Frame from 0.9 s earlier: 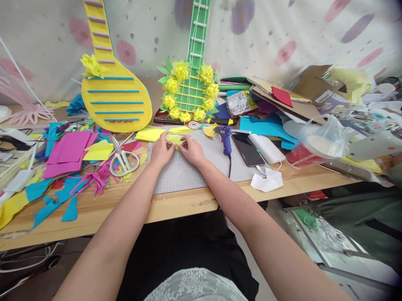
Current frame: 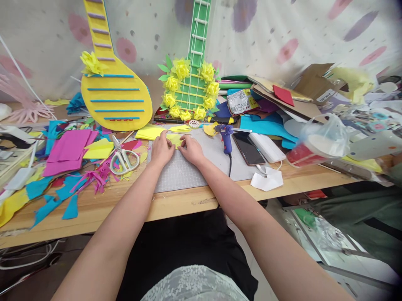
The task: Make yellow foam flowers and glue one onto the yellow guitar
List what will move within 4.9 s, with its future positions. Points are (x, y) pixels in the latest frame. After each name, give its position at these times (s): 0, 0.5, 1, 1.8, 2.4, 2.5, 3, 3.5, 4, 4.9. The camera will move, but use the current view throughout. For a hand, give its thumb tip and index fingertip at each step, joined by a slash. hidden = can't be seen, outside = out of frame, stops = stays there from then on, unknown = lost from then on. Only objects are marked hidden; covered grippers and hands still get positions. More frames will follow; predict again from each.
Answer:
left hand: (173, 145)/(169, 131) (173, 145)/(172, 134) (175, 146)/(176, 145) (171, 147)/(176, 146) (159, 147)/(165, 131) (161, 147)/(168, 132) (167, 149)/(172, 136) (170, 149)/(175, 138) (171, 148)/(173, 137) (171, 144)/(170, 137)
right hand: (180, 147)/(179, 140) (181, 147)/(179, 142) (181, 146)/(178, 146) (181, 147)/(178, 144) (177, 147)/(176, 143) (175, 149)/(172, 144) (187, 144)/(181, 140) (188, 146)/(183, 141) (186, 146)/(182, 142) (181, 144)/(182, 139)

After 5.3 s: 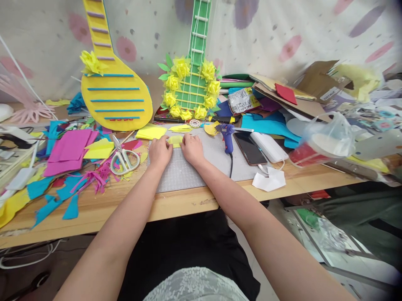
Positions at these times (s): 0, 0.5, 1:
left hand: (170, 144)/(170, 138) (172, 145)/(174, 145) (175, 146)/(175, 146)

